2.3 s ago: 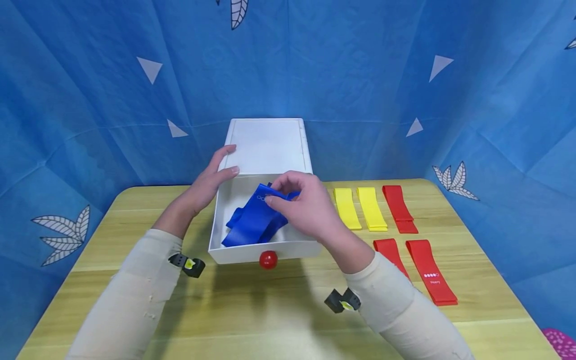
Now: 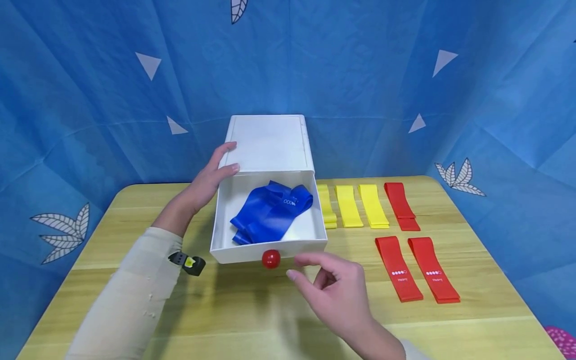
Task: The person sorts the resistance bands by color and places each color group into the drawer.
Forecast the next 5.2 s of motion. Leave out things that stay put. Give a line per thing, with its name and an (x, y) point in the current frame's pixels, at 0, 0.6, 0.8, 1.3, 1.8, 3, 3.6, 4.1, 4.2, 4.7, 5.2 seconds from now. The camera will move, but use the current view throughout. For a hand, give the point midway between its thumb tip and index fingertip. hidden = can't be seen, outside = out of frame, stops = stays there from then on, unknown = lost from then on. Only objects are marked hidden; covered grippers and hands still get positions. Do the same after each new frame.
white drawer with red knob: (269, 237) (269, 237) (269, 237) (268, 236) (265, 227) (264, 207) (266, 196) (266, 190) (266, 189) (267, 186) (267, 183)
right hand: (291, 266) (279, 265) (277, 264) (275, 262) (269, 253) (268, 224) (270, 211) (271, 202) (271, 201) (271, 195) (272, 189)

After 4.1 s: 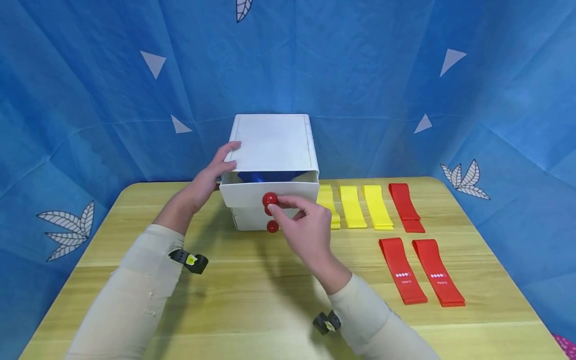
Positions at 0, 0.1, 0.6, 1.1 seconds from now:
right hand: (275, 202) (275, 201) (275, 194) (276, 189)

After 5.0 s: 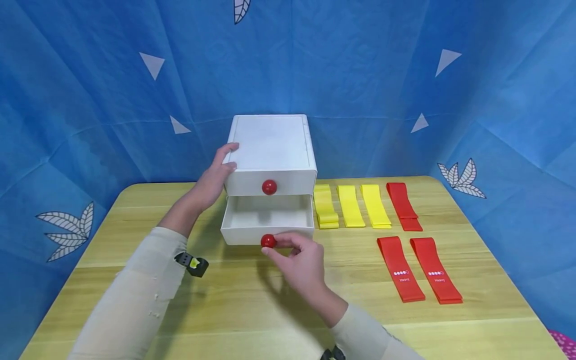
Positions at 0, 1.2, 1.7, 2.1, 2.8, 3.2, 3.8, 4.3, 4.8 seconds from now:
white drawer with red knob: (268, 220) (270, 232) stops
right hand: (269, 244) (272, 270) (281, 278) (295, 285) (341, 261) (363, 244) (379, 229) (383, 229) (387, 230)

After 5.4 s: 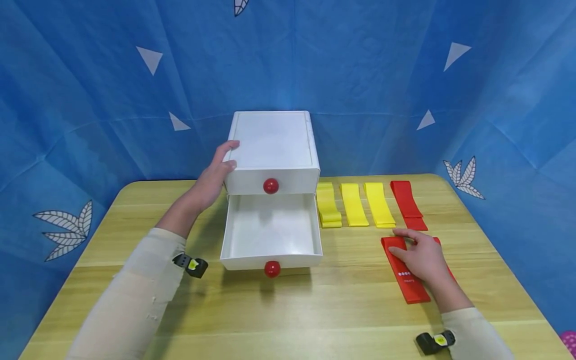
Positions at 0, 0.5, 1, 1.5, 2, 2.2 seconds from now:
red resistance band: (404, 271) (406, 270) (400, 272) (395, 256) (396, 242) hidden
right hand: (391, 238) (391, 241) (395, 245) (406, 238) (409, 227) (406, 217)

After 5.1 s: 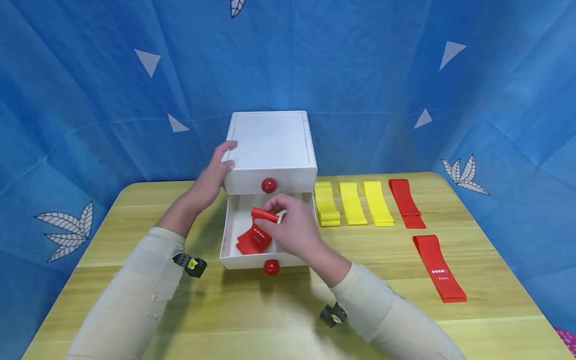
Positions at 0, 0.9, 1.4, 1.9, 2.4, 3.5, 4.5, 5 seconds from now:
red resistance band: (257, 233) (263, 233) (268, 229) stops
right hand: (263, 215) (276, 218) (289, 215) (294, 215) (303, 216) (357, 220) (403, 227) (415, 229)

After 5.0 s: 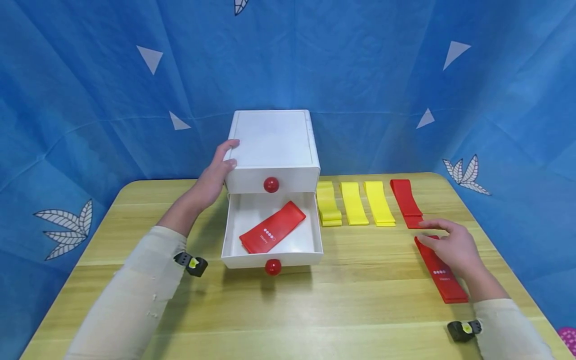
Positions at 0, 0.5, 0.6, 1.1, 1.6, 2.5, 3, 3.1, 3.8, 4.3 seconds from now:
red resistance band: (440, 271) (440, 271) (440, 271) (441, 270) (438, 266) (413, 249) (406, 243) (404, 241) (394, 228) (387, 221)
right hand: (418, 229) (426, 235) (426, 236) (427, 240) (430, 242) (430, 231) (426, 228) (426, 227) (419, 215) (412, 205)

